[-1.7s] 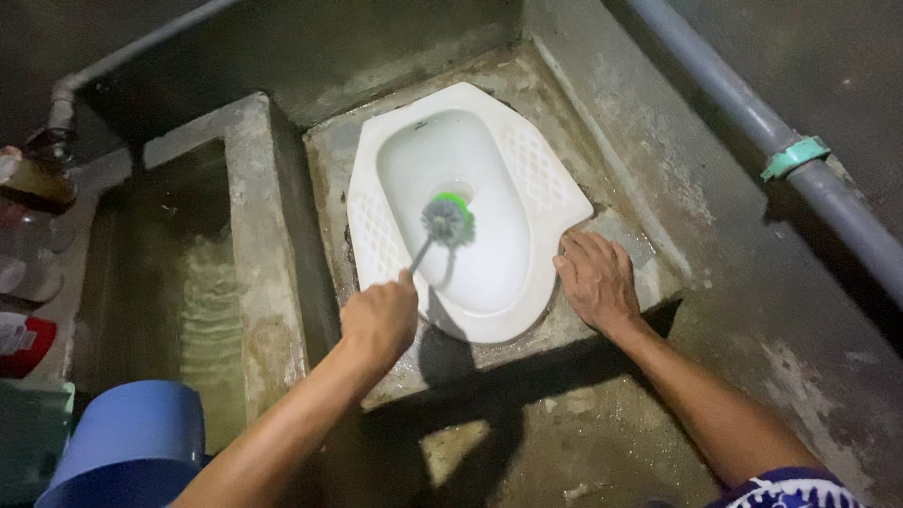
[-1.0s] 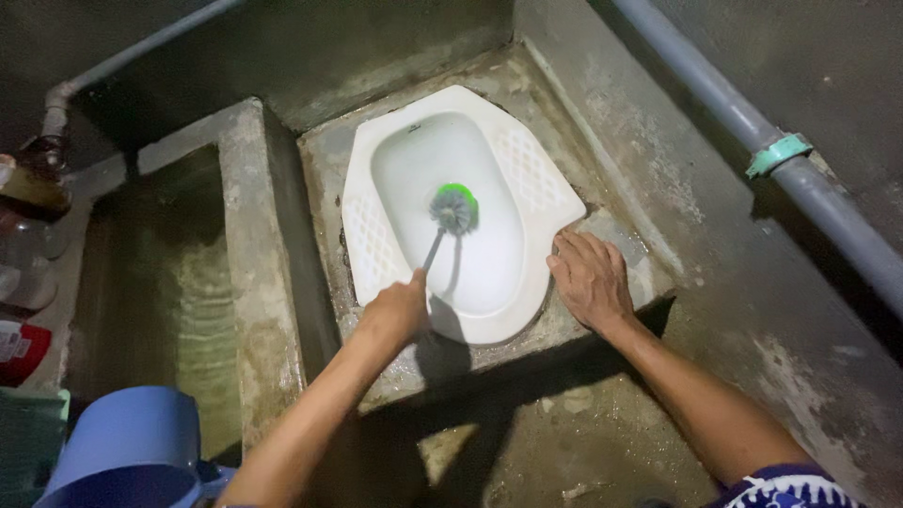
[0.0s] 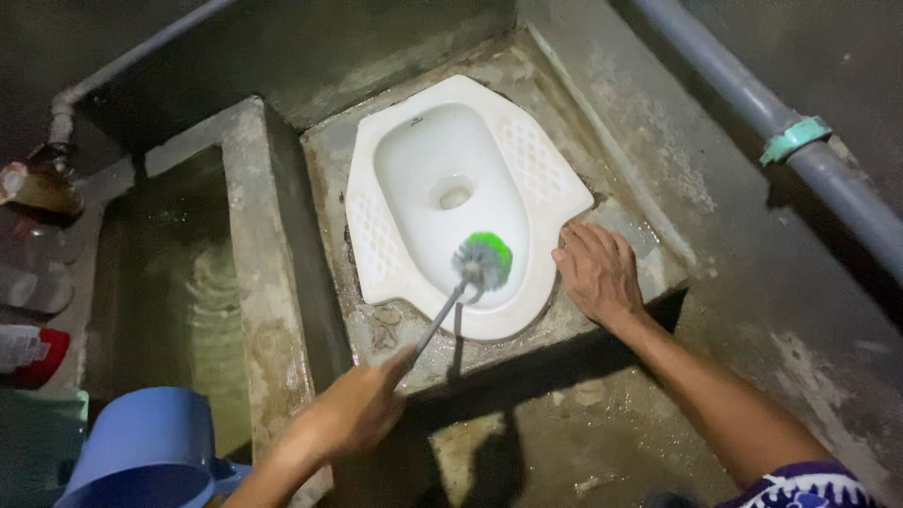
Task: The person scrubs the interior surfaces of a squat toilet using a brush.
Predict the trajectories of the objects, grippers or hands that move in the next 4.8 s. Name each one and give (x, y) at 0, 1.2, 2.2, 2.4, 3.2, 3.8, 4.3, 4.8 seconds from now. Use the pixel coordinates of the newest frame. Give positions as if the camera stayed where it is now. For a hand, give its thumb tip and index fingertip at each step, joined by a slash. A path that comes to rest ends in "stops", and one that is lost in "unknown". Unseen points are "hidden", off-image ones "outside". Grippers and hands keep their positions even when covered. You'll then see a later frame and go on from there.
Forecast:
gray and green toilet brush: (459, 291) (478, 231) (472, 227) (465, 180) (472, 218) (480, 241) (468, 221) (477, 240)
left hand: (397, 402)/(410, 342) (466, 332)/(456, 290) (438, 319)/(435, 279) (464, 251)/(451, 221) (450, 319)/(445, 280) (443, 351)/(442, 304) (462, 308)/(451, 270) (453, 340)/(447, 296)

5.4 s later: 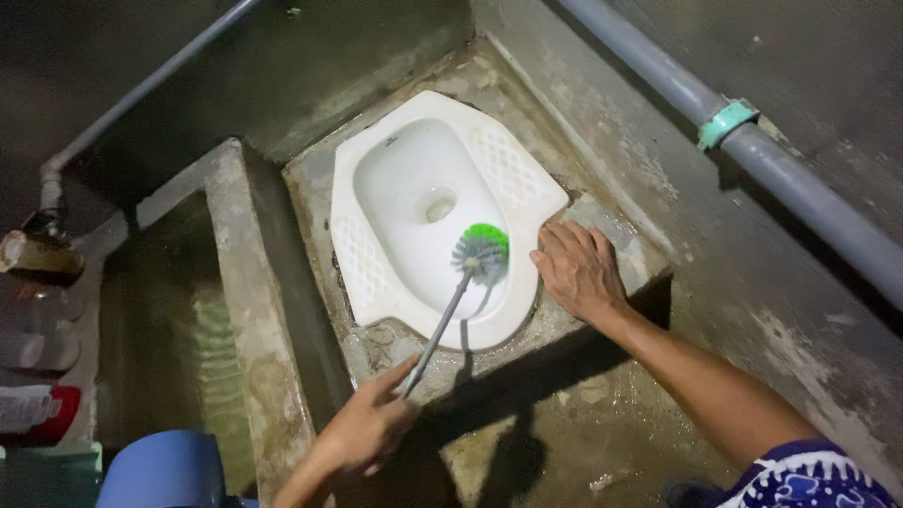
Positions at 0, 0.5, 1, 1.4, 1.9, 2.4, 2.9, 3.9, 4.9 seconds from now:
gray and green toilet brush: (463, 284) (465, 278) (459, 235) (457, 288) (461, 279) (457, 241) (456, 253) (449, 255) (439, 250)
left hand: (414, 406)/(414, 359) (436, 391)/(434, 338) (465, 336)/(449, 291) (403, 400)/(409, 348) (405, 406)/(411, 355) (449, 348)/(437, 304) (436, 355)/(432, 311) (415, 370)/(420, 326) (417, 348)/(422, 296)

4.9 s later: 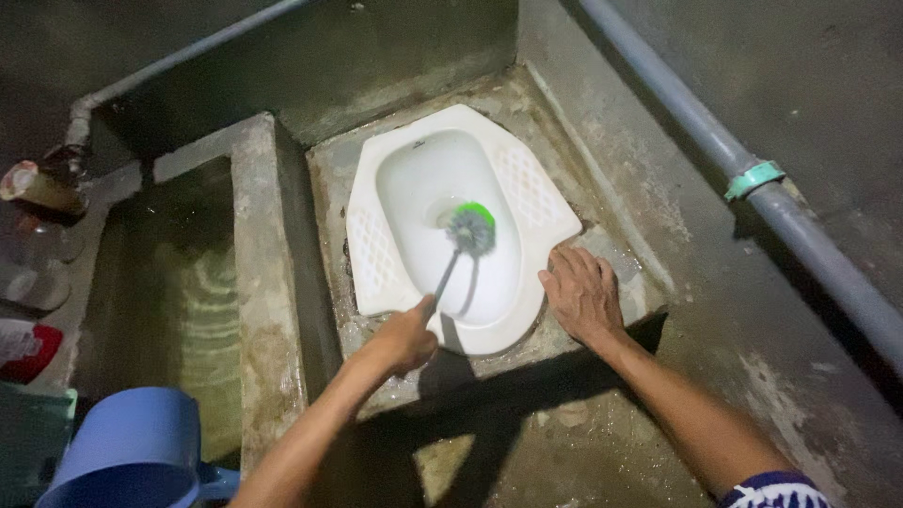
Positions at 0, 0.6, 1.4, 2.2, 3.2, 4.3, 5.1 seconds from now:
gray and green toilet brush: (457, 254) (457, 305) (458, 261) (450, 246) (453, 310) (443, 250) (451, 277)
left hand: (423, 343)/(433, 295) (401, 405)/(421, 341) (418, 355)/(426, 309) (426, 329)/(428, 302) (381, 405)/(404, 354) (425, 316)/(424, 310) (403, 356)/(419, 328)

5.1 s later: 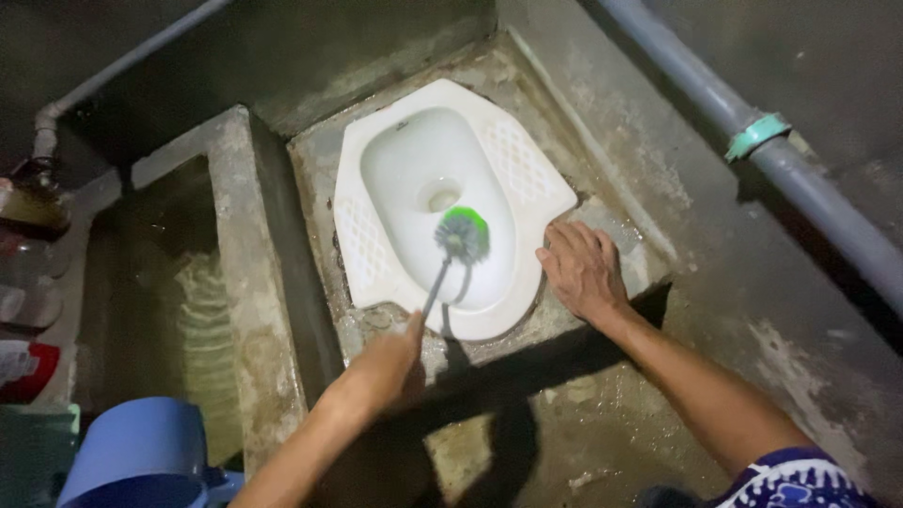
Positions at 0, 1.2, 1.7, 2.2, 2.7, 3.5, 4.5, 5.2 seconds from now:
gray and green toilet brush: (446, 262) (435, 233) (444, 239) (453, 291) (456, 267) (459, 291) (467, 231) (468, 216)
left hand: (402, 346)/(417, 317) (423, 297)/(420, 274) (408, 324)/(415, 295) (392, 402)/(412, 341) (412, 380)/(418, 327) (403, 404)/(412, 345) (456, 329)/(449, 282) (464, 320)/(452, 275)

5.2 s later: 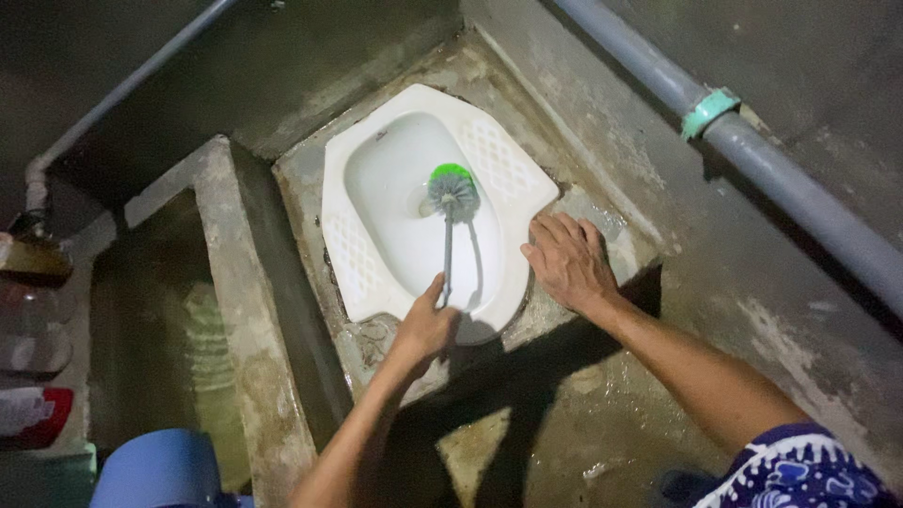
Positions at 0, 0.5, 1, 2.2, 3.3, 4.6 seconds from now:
gray and green toilet brush: (449, 220) (456, 271) (453, 267) (414, 175) (390, 186) (424, 224)
left hand: (456, 324)/(441, 280) (404, 389)/(408, 341) (409, 382)/(413, 331) (426, 239)/(411, 218) (419, 253)/(401, 234) (425, 294)/(415, 266)

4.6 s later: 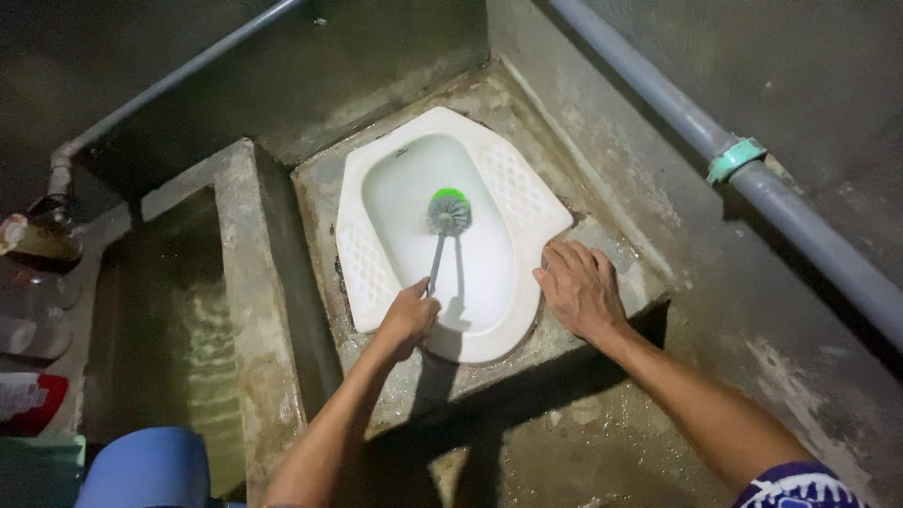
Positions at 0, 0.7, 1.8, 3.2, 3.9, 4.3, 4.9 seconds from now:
gray and green toilet brush: (440, 240) (457, 246) (459, 314) (460, 311) (458, 319) (447, 255) (445, 260)
left hand: (436, 309)/(427, 280) (453, 332)/(446, 293) (388, 438)/(404, 379) (403, 429)/(408, 371) (401, 439)/(407, 378) (450, 341)/(441, 311) (436, 351)/(428, 324)

